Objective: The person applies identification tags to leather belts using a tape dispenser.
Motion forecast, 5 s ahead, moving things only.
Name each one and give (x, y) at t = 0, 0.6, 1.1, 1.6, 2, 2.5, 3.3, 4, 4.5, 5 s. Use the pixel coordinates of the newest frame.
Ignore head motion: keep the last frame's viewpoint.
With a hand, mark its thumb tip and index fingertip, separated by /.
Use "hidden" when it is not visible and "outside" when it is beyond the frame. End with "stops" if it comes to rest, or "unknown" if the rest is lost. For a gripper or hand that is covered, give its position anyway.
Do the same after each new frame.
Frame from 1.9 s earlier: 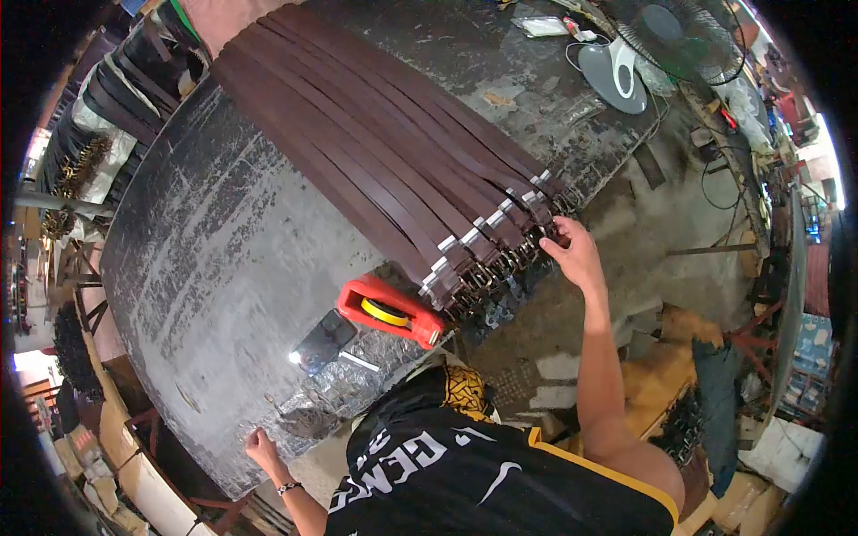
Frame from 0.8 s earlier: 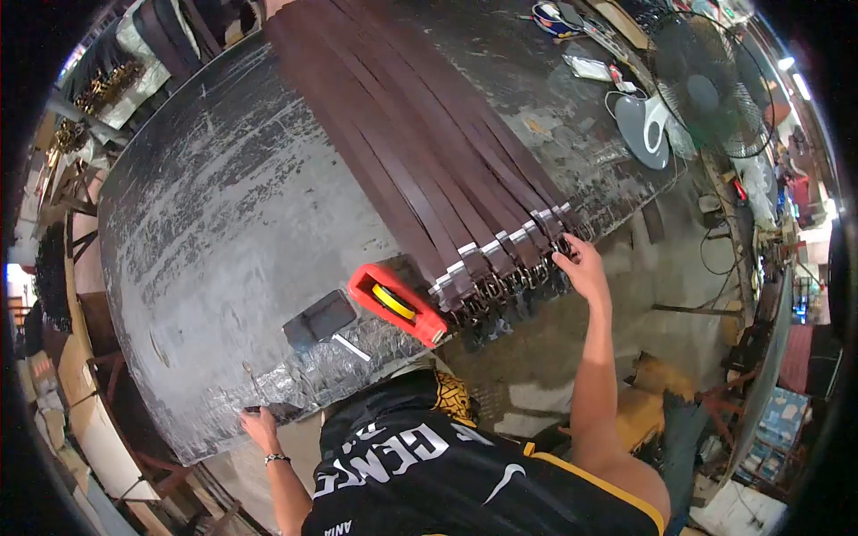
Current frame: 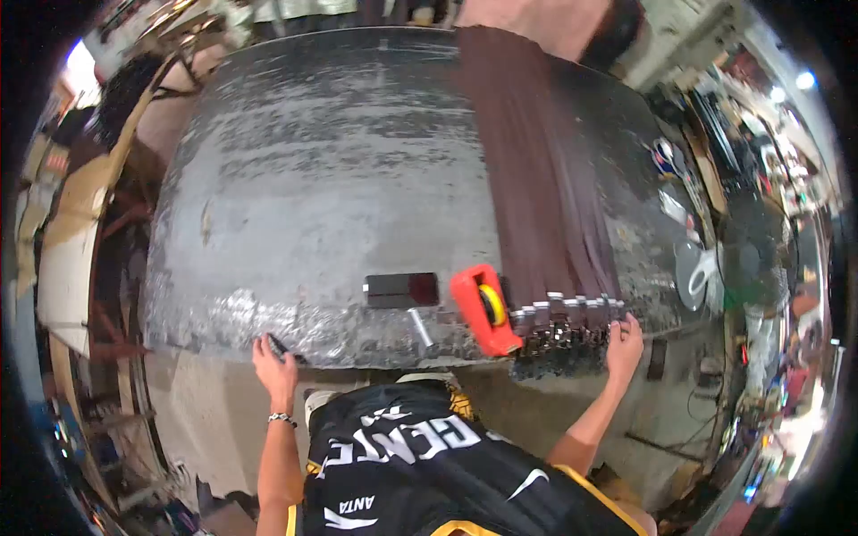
left hand: (283, 354)/(260, 333) (227, 429)/(229, 426) (243, 446)/(244, 445) (169, 445)/(172, 441) (156, 458)/(160, 455) (183, 481)/(187, 479) outside unknown
right hand: (613, 323)/(626, 313) (214, 362)/(217, 349) (139, 350)/(139, 342) (81, 344)/(80, 341) (94, 413)/(97, 412) (123, 451)/(126, 451) outside outside outside outside

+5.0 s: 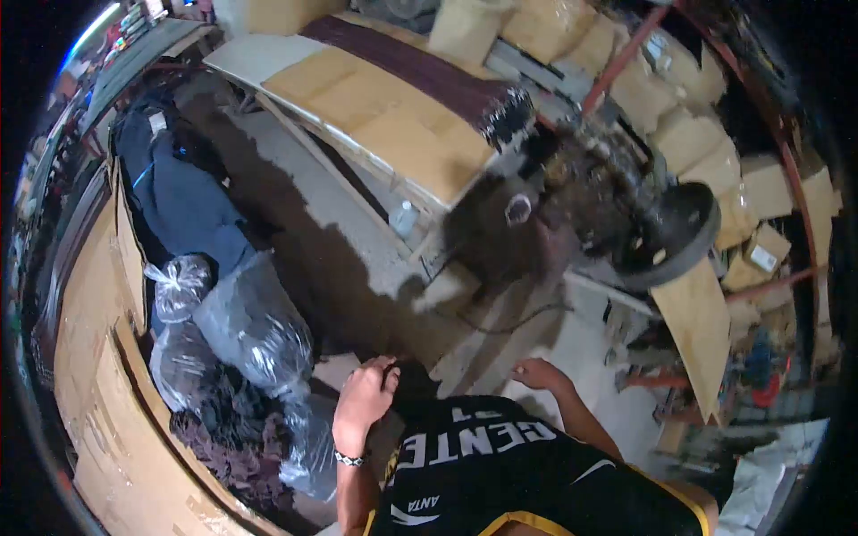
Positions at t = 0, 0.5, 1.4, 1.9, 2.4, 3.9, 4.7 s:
left hand: (393, 371)/(391, 360) (370, 372)/(364, 365) (365, 341)/(369, 344) (358, 300)/(358, 303) (356, 339)/(353, 342) (360, 350)/(356, 355) (368, 366)/(367, 367)
right hand: (510, 377)/(513, 373) (481, 235)/(485, 233) (466, 120)/(475, 105) (455, 127)/(459, 112) (455, 129)/(461, 112) (473, 101)/(480, 98) (488, 77)/(492, 75)

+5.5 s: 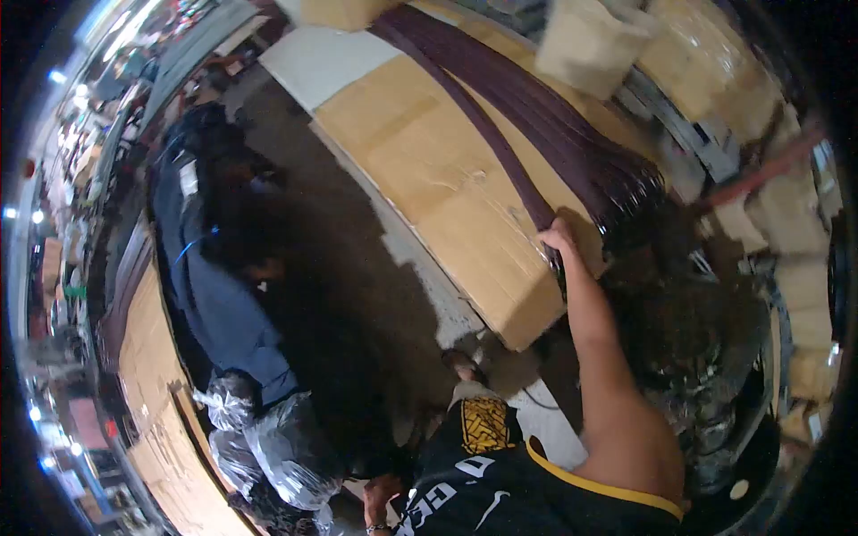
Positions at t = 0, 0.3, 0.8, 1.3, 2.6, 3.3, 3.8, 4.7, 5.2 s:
bunch of brown leather belts: (483, 123) (451, 124) (295, 62) (370, 498) outside outside outside outside outside
left hand: (393, 486)/(395, 478) (403, 491)/(405, 487) (465, 506)/(468, 498) outside/(509, 533) outside outside outside outside outside
right hand: (537, 236)/(547, 228) (514, 230)/(517, 228) (69, 396)/(66, 292) unknown

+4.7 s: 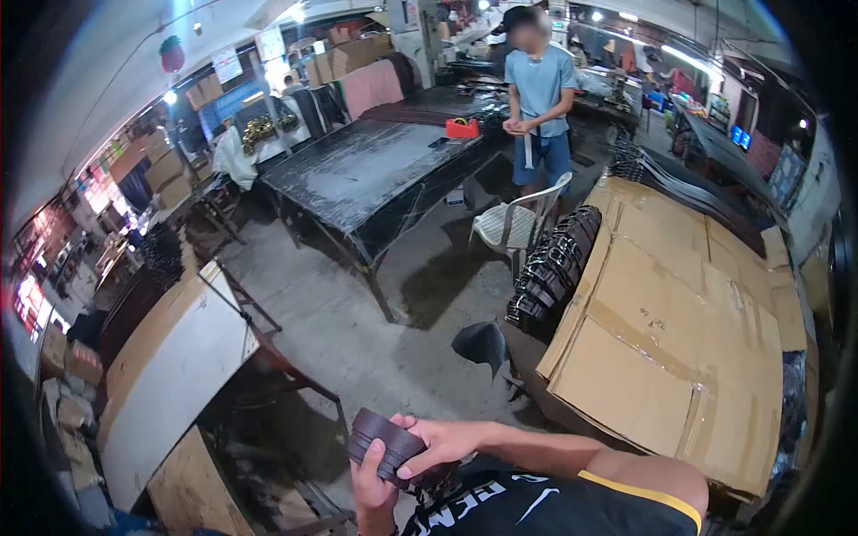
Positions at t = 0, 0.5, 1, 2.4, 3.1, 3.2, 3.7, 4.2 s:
bunch of brown leather belts: (386, 446) (416, 234) (425, 120) hidden (377, 131) (380, 130) (384, 130) (372, 143)
left hand: (381, 444)/(391, 419) (383, 320)/(394, 318) (396, 302)/(395, 310) (379, 220)/(363, 215) (395, 166)/(404, 174) (398, 163)/(406, 167) (399, 155)/(406, 158) (385, 157)/(391, 162)
right hand: (408, 476)/(399, 474) (431, 247)/(416, 245) (464, 160)/(451, 161) (359, 32)/(358, 35) (402, 158)/(401, 162) (402, 155)/(402, 160) (409, 155)/(410, 160) (391, 167)/(392, 176)

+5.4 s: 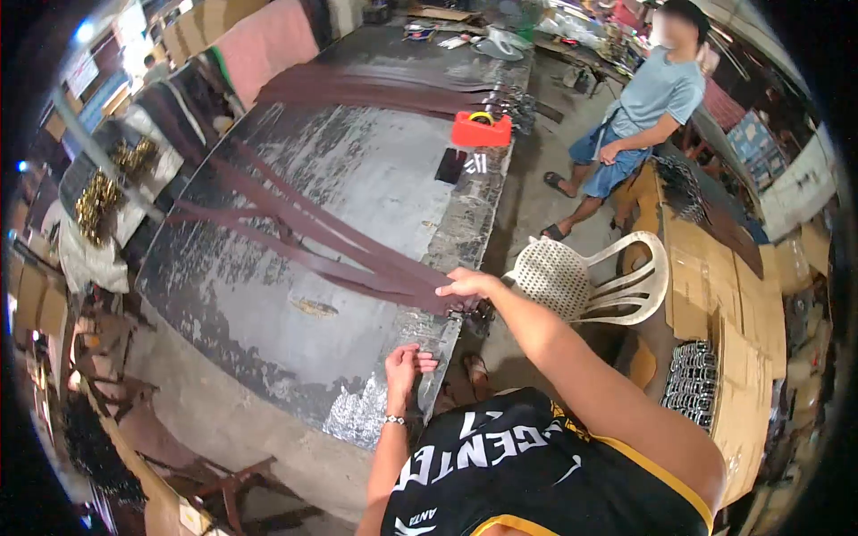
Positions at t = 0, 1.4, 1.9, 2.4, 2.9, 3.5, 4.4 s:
bunch of brown leather belts: (315, 239) (324, 245) (326, 239) (333, 232) stops
single brown leather belt: (322, 217) (342, 224) (346, 221) (387, 201) (396, 176) (365, 182) (347, 156)
left hand: (410, 348)/(418, 346) (414, 346)/(422, 346) (413, 344)/(421, 348) (413, 342)/(420, 345) (494, 263)/(483, 267) (458, 242)/(460, 243) (429, 199)/(431, 201)
right hand: (438, 295)/(443, 291) (443, 285)/(454, 273) (452, 299)/(461, 294) (485, 272)/(489, 276) (471, 249)/(467, 256) (499, 221)/(496, 227) (483, 160)/(490, 163)

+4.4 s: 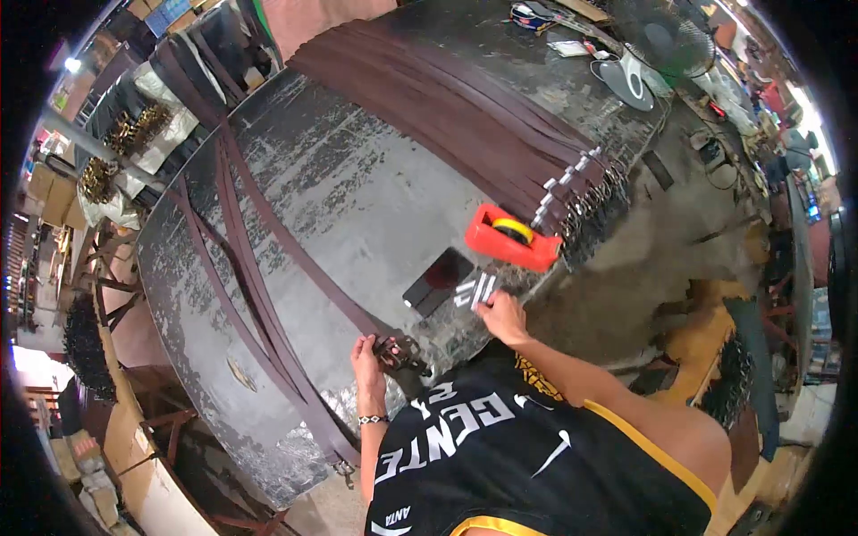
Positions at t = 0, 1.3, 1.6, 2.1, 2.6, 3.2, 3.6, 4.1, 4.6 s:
single brown leather belt: (288, 244) (291, 239) (289, 241) (285, 249) (282, 258) (272, 269) stops
white paper tag strip: (488, 288) (487, 283) (492, 272) (444, 261) (391, 323) (349, 366) (351, 359) stops
left hand: (371, 336)/(374, 337) (369, 327)/(370, 325) (362, 338)/(364, 336) (347, 342)/(351, 341) (352, 348)/(358, 344) (357, 370)/(361, 365) (359, 361)/(364, 358) stops
right hand: (476, 305)/(488, 306) (487, 299)/(495, 294) (496, 288)/(503, 286) (452, 261)/(455, 273) (399, 318)/(400, 321) (360, 355)/(347, 338) (364, 350)/(351, 336) (363, 340)/(355, 328) (369, 349)/(377, 348)

